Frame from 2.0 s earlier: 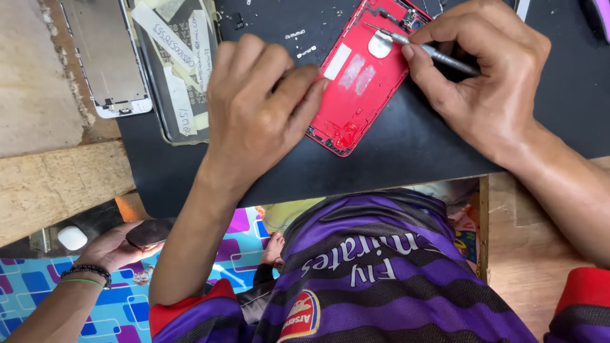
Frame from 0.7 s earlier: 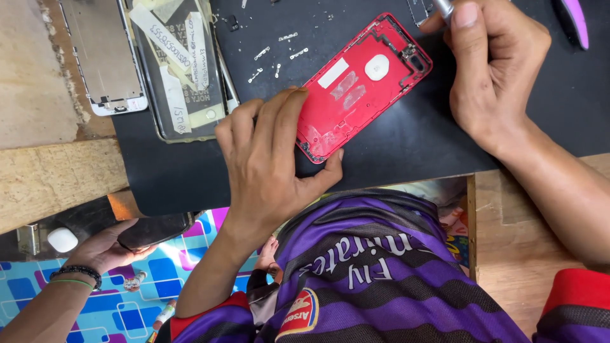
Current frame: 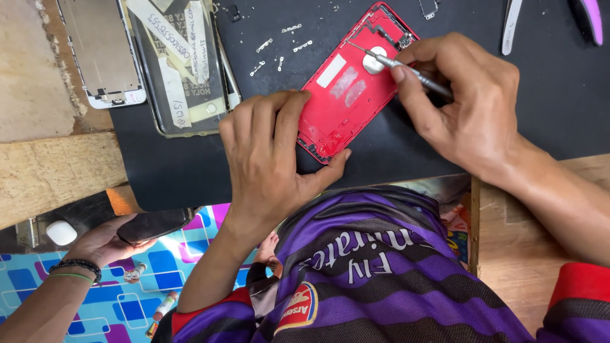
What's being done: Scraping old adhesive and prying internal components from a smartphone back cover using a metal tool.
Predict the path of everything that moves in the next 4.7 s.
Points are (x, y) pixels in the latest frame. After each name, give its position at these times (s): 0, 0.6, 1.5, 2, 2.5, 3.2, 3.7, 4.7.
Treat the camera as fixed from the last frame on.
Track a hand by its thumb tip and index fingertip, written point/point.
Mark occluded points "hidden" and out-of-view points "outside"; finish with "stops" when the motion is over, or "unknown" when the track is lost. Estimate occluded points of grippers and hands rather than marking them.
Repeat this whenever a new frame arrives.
silver precision screwdriver: (404, 71) (399, 79) (389, 81) (394, 79) (393, 76) (395, 77) (391, 56) (410, 55)
left hand: (346, 145)/(307, 94) (361, 148)/(313, 81) (356, 150)/(316, 80) (358, 147)/(316, 78) (358, 149)/(315, 81) (360, 150)/(314, 80) (370, 163)/(317, 85) (370, 103)/(317, 29)
right hand: (401, 68)/(410, 63) (393, 77)/(401, 65) (382, 84)/(387, 74) (383, 76)/(383, 61) (383, 76)/(385, 64) (384, 79)/(388, 65) (383, 59)/(386, 50) (394, 55)/(395, 45)

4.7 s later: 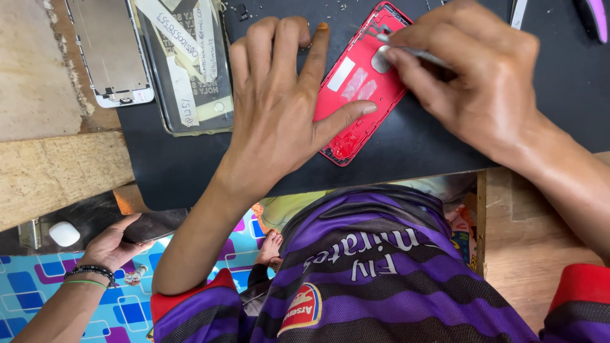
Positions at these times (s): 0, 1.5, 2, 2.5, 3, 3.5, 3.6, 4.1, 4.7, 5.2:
red phone back cover: (364, 84) (380, 85) stops
silver precision screwdriver: (416, 53) (429, 64) (426, 63) (420, 60) (423, 60) (424, 57) (424, 56) (424, 56) (427, 57) (422, 54)
left hand: (375, 102)/(323, 26) (364, 87)/(355, 57) (362, 93)/(357, 54) (362, 93)/(358, 53) (347, 90)/(356, 51) (350, 87)/(354, 49) (349, 87)/(356, 52) (344, 90)/(356, 51) (342, 91)/(355, 52) (341, 66)/(341, 26)
right hand: (399, 53)/(401, 43) (419, 66)/(422, 56) (418, 65)/(421, 55) (410, 62)/(412, 49) (409, 64)/(416, 43) (410, 61)/(421, 42) (412, 57)/(418, 42) (417, 60)/(421, 44) stops

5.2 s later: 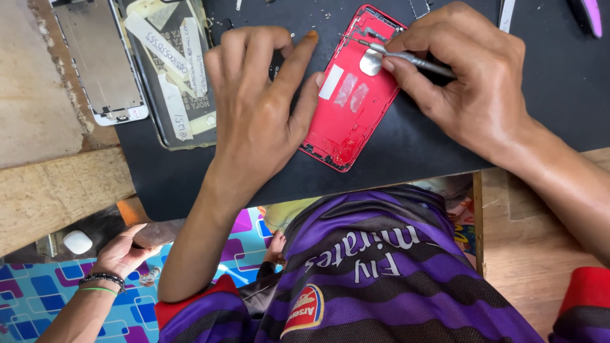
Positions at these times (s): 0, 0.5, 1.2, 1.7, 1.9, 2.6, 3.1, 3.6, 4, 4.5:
silver precision screwdriver: (400, 55) (378, 49) (398, 49) (411, 48) (416, 47) (424, 47) (412, 46) stops
left hand: (319, 73)/(314, 36) (318, 75)/(312, 32) (311, 73)/(310, 39) (308, 77)/(315, 41) (309, 75)/(320, 38) (301, 70)/(313, 30) (323, 80)/(331, 45) stops
right hand: (392, 59)/(398, 48) (375, 57)/(374, 45) (387, 55)/(386, 43) (399, 48)/(405, 40) (402, 48)/(406, 39) (407, 45)/(418, 42) (406, 53)/(406, 37) (401, 50)/(400, 37) stops

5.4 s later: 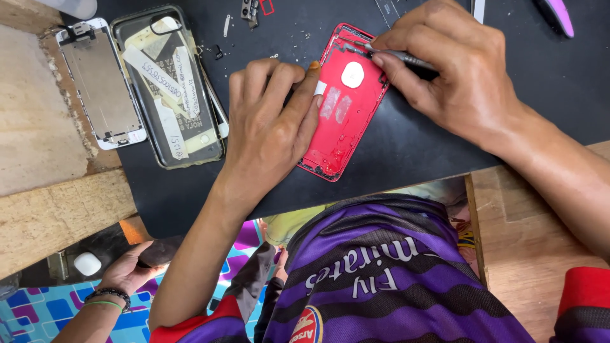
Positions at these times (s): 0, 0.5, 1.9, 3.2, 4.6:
left hand: (318, 94)/(319, 67) (318, 98)/(319, 70) (316, 96)/(319, 68) (302, 86)/(297, 56) (313, 80)/(306, 48)
right hand: (383, 57)/(381, 45) (390, 58)/(389, 42) (389, 56)/(387, 47) (386, 61)/(386, 54) (378, 39)/(378, 30)

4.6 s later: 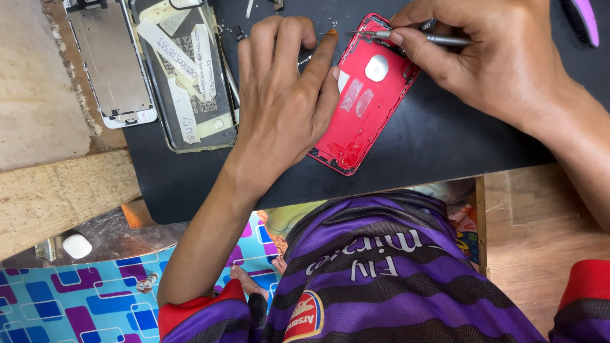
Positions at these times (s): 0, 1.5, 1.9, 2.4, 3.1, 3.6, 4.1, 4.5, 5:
silver precision screwdriver: (412, 37) (419, 71) (392, 81) (385, 81) (424, 45) (399, 47) (411, 40) stops
left hand: (335, 67)/(331, 33) (335, 80)/(339, 59) (329, 84)/(336, 61) (331, 85)/(336, 62) (336, 86)/(343, 59) (343, 83)/(345, 57) (344, 84)/(347, 58) (346, 85)/(347, 62) (350, 86)/(348, 62)
right hand: (403, 30)/(404, 21) (408, 77)/(408, 62) (390, 84)/(388, 72) (386, 84)/(382, 72) (424, 41)/(418, 35) (403, 51)/(403, 42) (402, 58)/(389, 38) stops

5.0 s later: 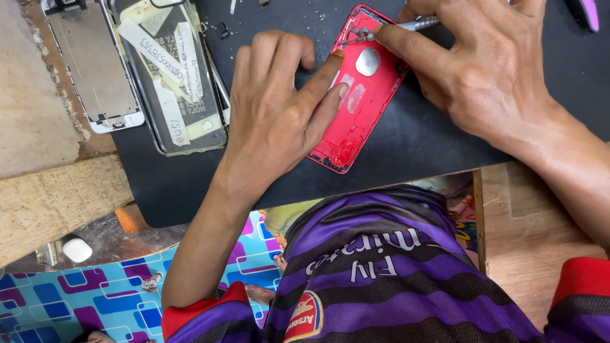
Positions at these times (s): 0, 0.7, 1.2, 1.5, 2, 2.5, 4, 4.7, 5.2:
silver precision screwdriver: (402, 27) (411, 7) (408, 8) (403, 9) (403, 9) (399, 12) stops
right hand: (398, 48)/(378, 29) (409, 27)/(404, 2) (411, 28)/(401, 7) (413, 29)/(399, 7) (426, 19)/(410, 5) (419, 18)/(405, 5) (422, 9)/(409, 0) stops

